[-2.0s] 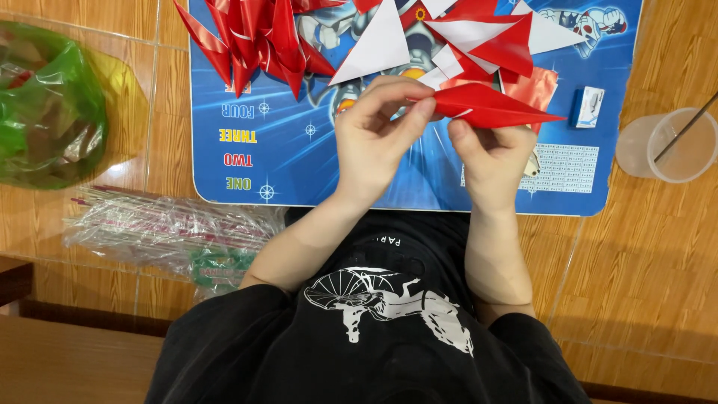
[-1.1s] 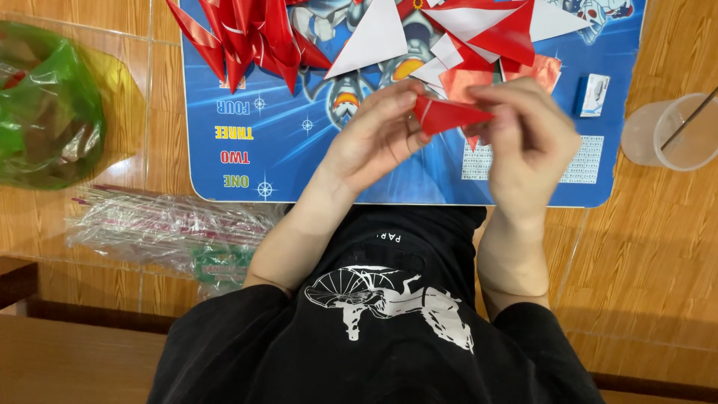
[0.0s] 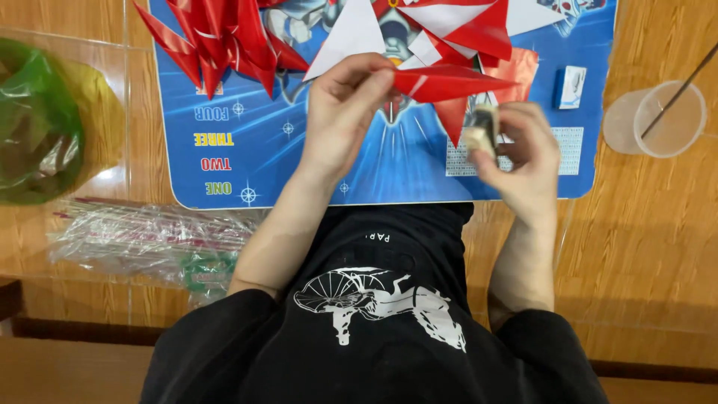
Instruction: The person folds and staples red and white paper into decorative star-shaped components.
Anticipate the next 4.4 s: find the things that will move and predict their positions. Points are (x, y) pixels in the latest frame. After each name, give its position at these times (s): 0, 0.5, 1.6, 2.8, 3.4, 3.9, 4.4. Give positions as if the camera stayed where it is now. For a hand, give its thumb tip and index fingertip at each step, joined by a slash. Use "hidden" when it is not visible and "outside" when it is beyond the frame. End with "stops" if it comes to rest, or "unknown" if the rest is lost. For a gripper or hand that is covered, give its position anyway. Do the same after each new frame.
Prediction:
folded red paper petal: (447, 83) (482, 99) (446, 53) (456, 93) (464, 99) (220, 12) hidden
left hand: (379, 76)/(388, 64) (421, 101)/(424, 86) (388, 81)/(397, 66) (444, 115)/(447, 91) (443, 137)/(447, 95) (230, 59)/(203, 26) outside
right hand: (478, 143)/(497, 115) (454, 149)/(467, 98) (454, 156)/(467, 112) (477, 59)/(462, 63) (494, 37)/(477, 44) (492, 90)/(486, 79) (500, 108)/(491, 102)

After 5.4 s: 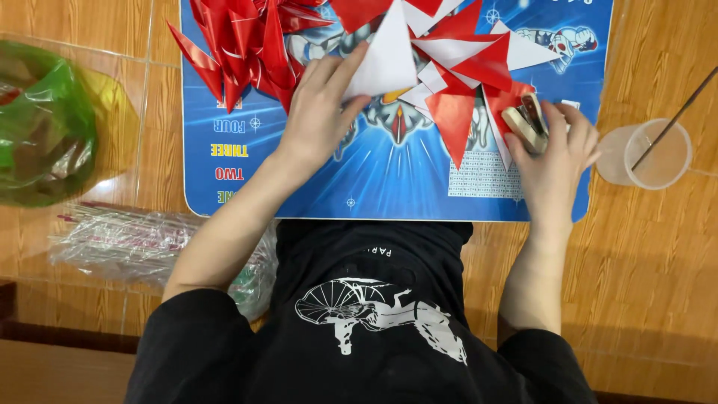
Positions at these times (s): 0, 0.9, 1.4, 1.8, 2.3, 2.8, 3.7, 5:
stack of red and white paper triangles: (385, 61) (439, 130) (532, 69) (505, 76) (505, 76) (505, 76) (505, 76) hidden
red paper triangle with white back: hidden (402, 126) (344, 94) (408, 103) (407, 129) (423, 113) (398, 172) (400, 177)
left hand: (361, 97)/(360, 44) (409, 161)/(374, 154) (342, 96)/(338, 99) (404, 123)/(386, 118) (413, 112)/(414, 111) (392, 106)/(367, 62) (387, 204)/(398, 183) (393, 174)/(388, 167)
right hand: (511, 142)/(544, 105) (438, 150)/(447, 125) (529, 85)/(555, 55) (460, 132)/(453, 115) (439, 136)/(441, 132) (451, 132)/(458, 130) (414, 206)/(408, 195) (423, 192)/(418, 177)

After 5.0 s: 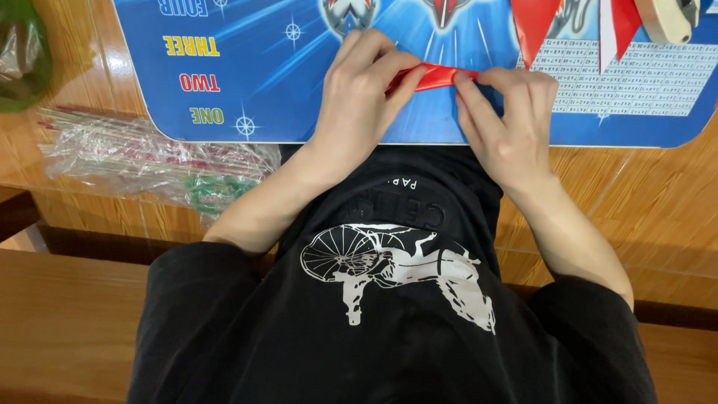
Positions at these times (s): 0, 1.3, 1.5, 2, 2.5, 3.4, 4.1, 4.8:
red paper triangle with white back: (432, 76) (434, 77) (436, 75) (412, 75) (410, 76) (410, 75) (410, 74) (422, 58)
left hand: (422, 73)/(415, 62) (418, 69)/(413, 60) (418, 68)/(414, 59) (423, 126)/(428, 91) (416, 132)/(433, 80) (416, 123)/(453, 73) (420, 128)/(444, 75) (416, 131)/(414, 74)
right hand: (462, 98)/(459, 76) (467, 120)/(470, 80) (468, 121)/(470, 83) (472, 118)/(475, 82) (493, 109)/(491, 81) (516, 87)/(514, 78) (452, 128)/(459, 90) (446, 116)/(457, 75)

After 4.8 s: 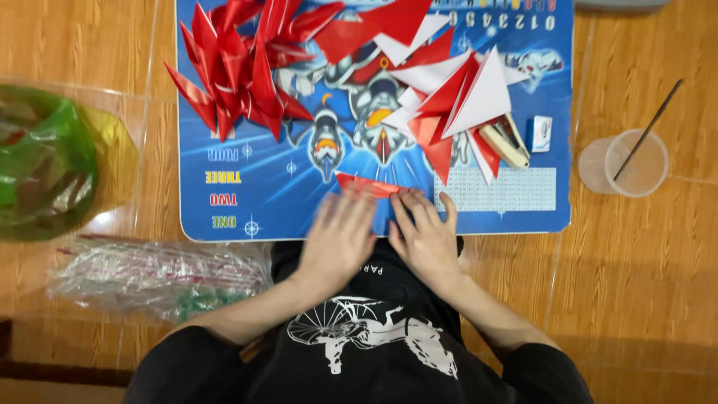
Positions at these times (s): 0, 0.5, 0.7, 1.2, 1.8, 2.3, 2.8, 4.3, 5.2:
red paper triangle with white back: (370, 186) (371, 178) (371, 179) (364, 178) (370, 176) (372, 177) (342, 176) (356, 192) (424, 133)
left hand: (372, 233)/(366, 195) (373, 232)/(372, 194) (367, 235)/(366, 196) (401, 235)/(397, 185) (403, 226)/(407, 184) (400, 220)/(399, 181) (356, 227)/(354, 180) (341, 204)/(338, 174) (402, 182)/(400, 152)
right hand: (393, 223)/(395, 195) (394, 217)/(395, 188) (400, 219)/(398, 190) (409, 227)/(407, 196) (421, 220)/(420, 191) (417, 219)/(419, 187) (412, 221)/(410, 193) (418, 209)/(418, 189) (407, 153)/(403, 132)

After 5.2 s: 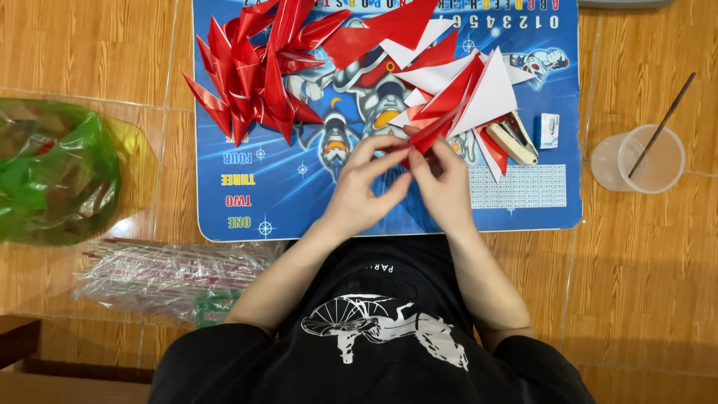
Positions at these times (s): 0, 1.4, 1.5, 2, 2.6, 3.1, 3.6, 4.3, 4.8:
red paper triangle with white back: (430, 132) (408, 136) (403, 127) (414, 134) (427, 118) (439, 116) (426, 124) (445, 119) (441, 143)
left hand: (408, 181)/(406, 151) (408, 124)/(409, 114) (391, 106)/(397, 97) (385, 117)/(385, 106) (412, 128)/(407, 113) (409, 128)/(422, 102) (416, 128)/(407, 97) (408, 129)/(409, 111) (413, 150)/(419, 133)
right hand: (413, 153)/(409, 133) (412, 149)/(417, 143) (413, 144)/(417, 131) (442, 130)/(455, 102) (437, 123)/(450, 110) (443, 124)/(457, 107) (439, 128)/(443, 117) (431, 136)/(436, 127) (452, 133)/(441, 143)

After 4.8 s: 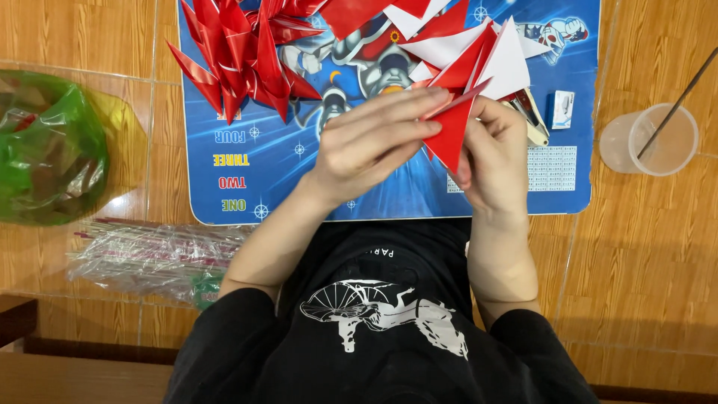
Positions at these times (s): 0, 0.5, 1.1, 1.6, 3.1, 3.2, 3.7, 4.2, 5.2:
cream stapler: (532, 120) (532, 120) (532, 120) (532, 120) (532, 120) hidden hidden hidden (517, 120)
red paper triangle with white back: (452, 123) (445, 118) (435, 152) (435, 159) (480, 67) (475, 64) (476, 87) (494, 111) (429, 59)
left hand: (422, 132)/(430, 114) (420, 128)/(430, 109) (412, 169)/(424, 151) (415, 168)/(414, 150) (425, 101)/(428, 73) (413, 95)/(418, 70) (420, 106)/(423, 83) (424, 126)/(428, 102) (378, 86)/(387, 69)
right hand: (464, 112)/(451, 123) (459, 117)/(450, 132) (455, 136)/(443, 151) (455, 138)/(438, 140) (441, 100)/(455, 86) (443, 115)/(452, 92) (488, 84)/(479, 76) (471, 114)/(477, 87) (533, 111)/(540, 98)

